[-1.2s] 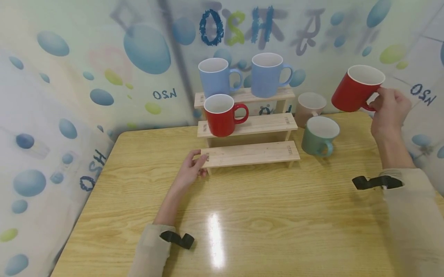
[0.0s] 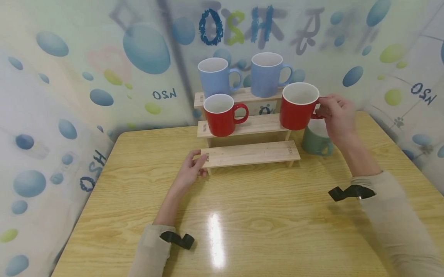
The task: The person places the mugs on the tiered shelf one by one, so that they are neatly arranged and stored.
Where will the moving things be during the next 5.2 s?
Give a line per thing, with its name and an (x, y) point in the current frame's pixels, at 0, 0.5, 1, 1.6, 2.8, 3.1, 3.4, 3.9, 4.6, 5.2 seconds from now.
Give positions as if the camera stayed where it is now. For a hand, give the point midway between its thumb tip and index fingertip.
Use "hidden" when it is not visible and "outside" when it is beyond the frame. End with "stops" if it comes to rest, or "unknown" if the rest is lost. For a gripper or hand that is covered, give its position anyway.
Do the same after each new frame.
red mug with white interior: (298, 106) (281, 110) (276, 111) (272, 109) stops
right hand: (316, 101) (297, 104) (297, 107) (292, 104) (304, 95) (323, 98) (338, 105) (348, 121) unknown

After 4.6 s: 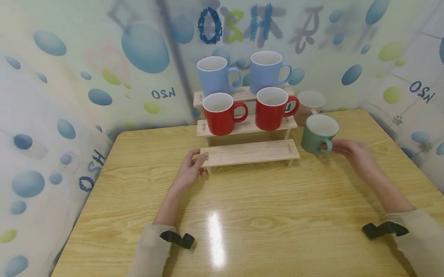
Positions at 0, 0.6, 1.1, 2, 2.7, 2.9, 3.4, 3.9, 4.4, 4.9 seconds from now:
green mug with white interior: (320, 134) (320, 133) (320, 133) (329, 134) (335, 136) (330, 138) (304, 143) (273, 147) (245, 151) (229, 150)

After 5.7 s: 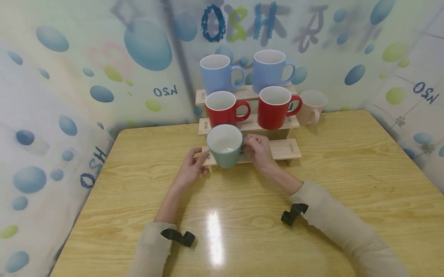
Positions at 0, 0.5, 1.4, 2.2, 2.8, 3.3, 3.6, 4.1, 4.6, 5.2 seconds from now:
right hand: (246, 145) (243, 143) (262, 137) (308, 130) (322, 119) (311, 116) (309, 118) (310, 117) (311, 116) (321, 114)

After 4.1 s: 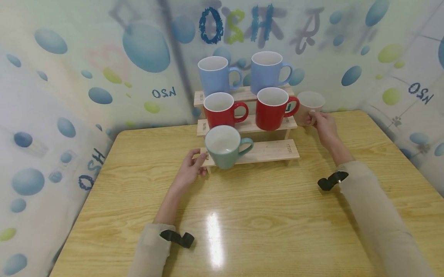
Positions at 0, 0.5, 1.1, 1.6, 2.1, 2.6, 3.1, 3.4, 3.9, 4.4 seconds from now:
pale pink mug: (308, 108) (309, 109) (311, 111) (320, 115) (326, 115) (321, 125) (308, 137) (297, 141) (282, 141) hidden
right hand: (307, 118) (309, 116) (319, 114) (334, 116) (343, 117) (337, 126) (325, 135) (315, 138) (299, 136) unknown

